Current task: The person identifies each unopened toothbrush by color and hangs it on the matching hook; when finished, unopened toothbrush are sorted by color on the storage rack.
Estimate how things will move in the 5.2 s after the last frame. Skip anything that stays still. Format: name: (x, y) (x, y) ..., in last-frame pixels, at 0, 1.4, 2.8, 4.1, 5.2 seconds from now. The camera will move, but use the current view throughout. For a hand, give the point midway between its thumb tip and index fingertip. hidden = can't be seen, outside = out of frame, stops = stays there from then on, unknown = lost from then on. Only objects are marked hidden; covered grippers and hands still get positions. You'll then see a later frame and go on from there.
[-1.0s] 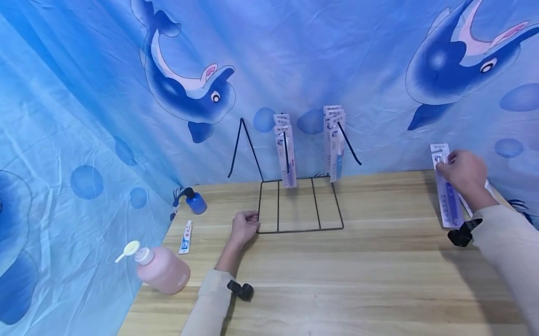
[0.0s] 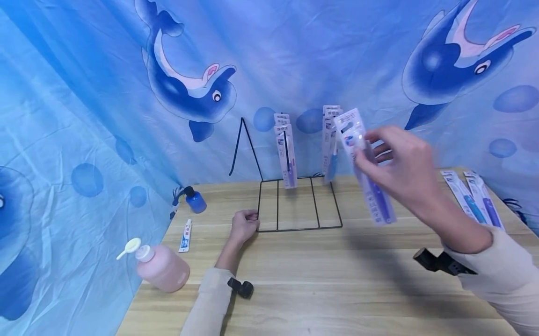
packaged purple toothbrush: (366, 168) (289, 165) (288, 157) stops
packaged blue toothbrush: (465, 198) (465, 198) (465, 198) (460, 192) (382, 183)
right hand: (359, 146) (285, 156) (371, 170) (463, 180) (386, 167)

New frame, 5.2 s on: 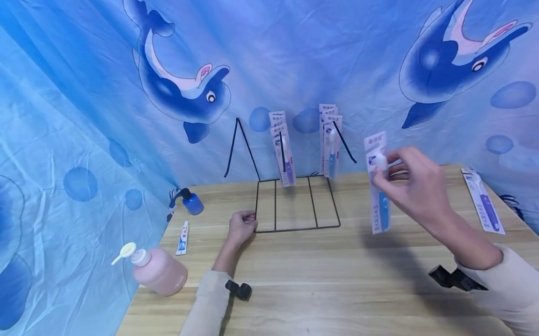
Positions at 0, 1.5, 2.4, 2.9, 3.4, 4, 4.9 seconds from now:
packaged blue toothbrush: (379, 184) (334, 150) stops
packaged purple toothbrush: (483, 201) (483, 201) (478, 196) (476, 194) (473, 192) (466, 174) (383, 155)
right hand: (382, 168) (334, 142) (447, 154) (482, 185) (488, 187) (479, 149) (384, 119)

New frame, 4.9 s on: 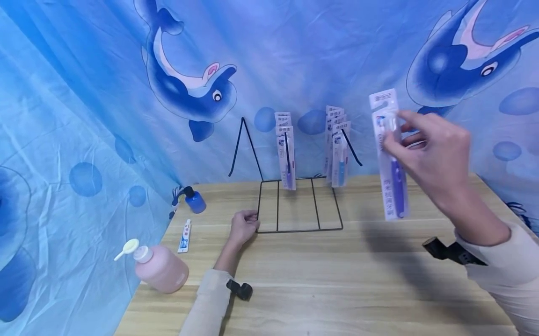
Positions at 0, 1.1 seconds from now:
packaged purple toothbrush: (390, 156) (297, 201)
right hand: (392, 121) (291, 181)

